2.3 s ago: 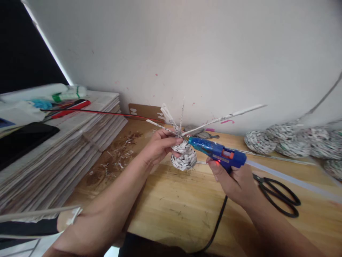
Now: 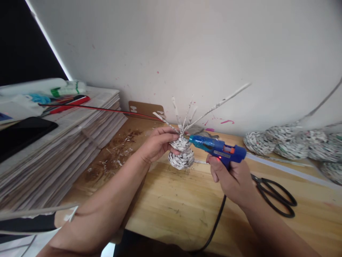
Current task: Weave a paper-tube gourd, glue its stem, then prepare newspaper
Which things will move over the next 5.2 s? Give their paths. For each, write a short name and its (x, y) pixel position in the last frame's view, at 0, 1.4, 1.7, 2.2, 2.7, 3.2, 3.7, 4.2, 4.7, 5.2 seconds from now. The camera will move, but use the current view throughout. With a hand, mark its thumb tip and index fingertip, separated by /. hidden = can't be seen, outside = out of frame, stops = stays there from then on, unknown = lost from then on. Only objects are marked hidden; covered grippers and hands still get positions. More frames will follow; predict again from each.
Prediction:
woven paper-tube gourd: (181, 153) (181, 157) (178, 154) (177, 154) (175, 155) (174, 156) (173, 154) (173, 152) (174, 151) (175, 148)
blue hot glue gun: (221, 151) (224, 146) (229, 148) (222, 148) (221, 154) (219, 157) (241, 150) (231, 155) (227, 155) (222, 153)
left hand: (181, 137)/(182, 135) (187, 140)/(188, 138) (185, 139)/(185, 137) (184, 141)/(185, 136) (185, 143)/(184, 139) (184, 142)/(184, 141) (184, 137)/(183, 137) (182, 134)/(180, 134) (183, 134)/(180, 134) (183, 130)/(180, 130)
right hand: (209, 158)/(210, 165) (214, 154)/(209, 159) (216, 156)/(212, 159) (211, 158)/(211, 166) (208, 161)/(211, 162) (208, 161)/(214, 164) (222, 155)/(220, 161) (214, 163)/(213, 160) (212, 163)/(212, 162) (210, 161)/(210, 160)

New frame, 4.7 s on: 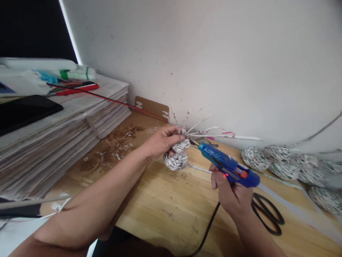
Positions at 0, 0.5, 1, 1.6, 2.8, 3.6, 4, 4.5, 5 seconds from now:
woven paper-tube gourd: (177, 154) (178, 151) (183, 149) (192, 167) (182, 143) (183, 146) (184, 150) (184, 151) (185, 154)
blue hot glue gun: (229, 166) (225, 164) (243, 156) (245, 155) (217, 159) (215, 163) stops
left hand: (189, 138)/(185, 138) (189, 135)/(185, 134) (190, 140)/(185, 132) (205, 181)/(201, 161) (193, 146)/(189, 133) (195, 150)/(190, 135) (196, 153)/(188, 137) (195, 153)/(187, 139) (195, 154)/(187, 139)
right hand: (213, 171)/(213, 171) (212, 169)/(211, 169) (231, 156)/(222, 155) (210, 160)/(215, 155) (204, 165)/(200, 165) (202, 167)/(204, 169) (201, 166)/(205, 169) (202, 167)/(208, 172) (202, 167)/(208, 171)

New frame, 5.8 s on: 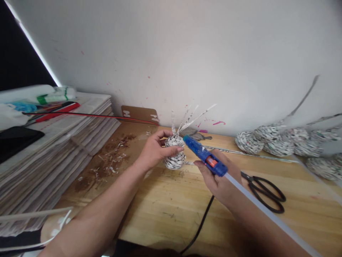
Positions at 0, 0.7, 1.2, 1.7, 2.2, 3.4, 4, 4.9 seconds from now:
woven paper-tube gourd: (174, 153) (174, 154) (167, 140) (162, 132) (178, 151) (180, 158) (177, 162) (180, 174)
blue hot glue gun: (206, 156) (202, 157) (208, 148) (185, 157) (172, 178) (172, 178) hidden hidden
left hand: (182, 150)/(173, 137) (182, 152)/(174, 138) (173, 138)/(163, 127) (172, 136)/(160, 121) (188, 155)/(178, 137) (191, 162)/(184, 143) (182, 145)/(180, 143) (185, 157)/(191, 154)
right hand: (196, 161)/(205, 162) (195, 162)/(203, 164) (206, 144)/(195, 154) (188, 153)/(176, 161) (189, 150)/(197, 132) (185, 145)/(188, 143) (185, 144)/(186, 144) (184, 139)/(191, 149)

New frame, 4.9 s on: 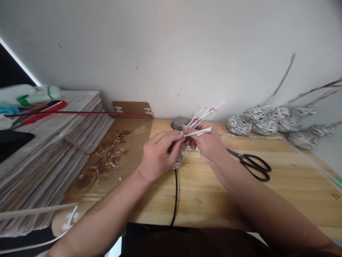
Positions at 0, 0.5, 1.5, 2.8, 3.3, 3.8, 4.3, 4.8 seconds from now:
woven paper-tube gourd: (178, 157) (179, 140) (174, 149) (171, 161) (170, 161) (170, 154) (173, 156) (176, 158)
left hand: (181, 142)/(187, 138) (184, 143)/(190, 131) (182, 136)/(178, 133) (179, 137)/(176, 137) (177, 130)/(177, 138) (186, 148)/(182, 138) (187, 153)/(184, 133) (190, 154)/(192, 143)
right hand: (179, 125)/(186, 134) (184, 123)/(187, 128) (188, 130)/(179, 130) (183, 133)/(178, 136) (175, 139)/(175, 133) (176, 136)/(177, 134) (178, 130)/(184, 137) (179, 134)/(185, 140)

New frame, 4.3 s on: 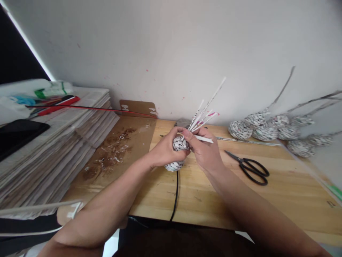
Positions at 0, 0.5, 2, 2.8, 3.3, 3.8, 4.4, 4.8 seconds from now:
woven paper-tube gourd: (177, 153) (180, 155) (182, 153) (187, 166) (210, 165) (197, 152) (194, 151) (195, 155)
left hand: (190, 152)/(188, 133) (193, 153)/(195, 143) (197, 162)/(191, 141) (204, 167)/(198, 153) (220, 154)/(218, 147) (204, 147)/(203, 138) (207, 153)/(202, 140) (201, 141)/(199, 141)
right hand: (184, 130)/(188, 136) (184, 133)/(189, 139) (181, 129)/(185, 137) (188, 139)/(197, 149) (209, 138)/(211, 148) (189, 162)/(192, 142) (189, 158)/(187, 152) (192, 162)/(191, 159)

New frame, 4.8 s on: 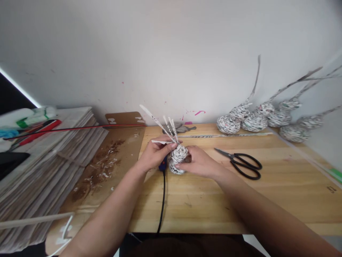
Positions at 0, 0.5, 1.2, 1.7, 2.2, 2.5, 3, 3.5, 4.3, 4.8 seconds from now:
woven paper-tube gourd: (178, 159) (183, 163) (184, 165) (185, 164) (184, 164) (187, 167) (186, 174) (185, 171) (181, 167) (173, 165)
left hand: (179, 145)/(180, 145) (182, 147)/(177, 148) (186, 147)/(179, 150) (183, 145)/(179, 150) (181, 145)/(177, 149) (184, 149)/(182, 148) (185, 153)/(176, 150) (185, 153)/(175, 148) (182, 152)/(180, 151) (180, 144)/(171, 144)
right hand: (177, 166)/(177, 164) (180, 148)/(180, 145) (183, 149)/(183, 149) (182, 148)/(181, 146) (181, 146)/(180, 146) (184, 144)/(183, 144) (183, 148)/(183, 149) (184, 149)/(183, 150) (181, 149)/(182, 149) (182, 149)/(179, 146)

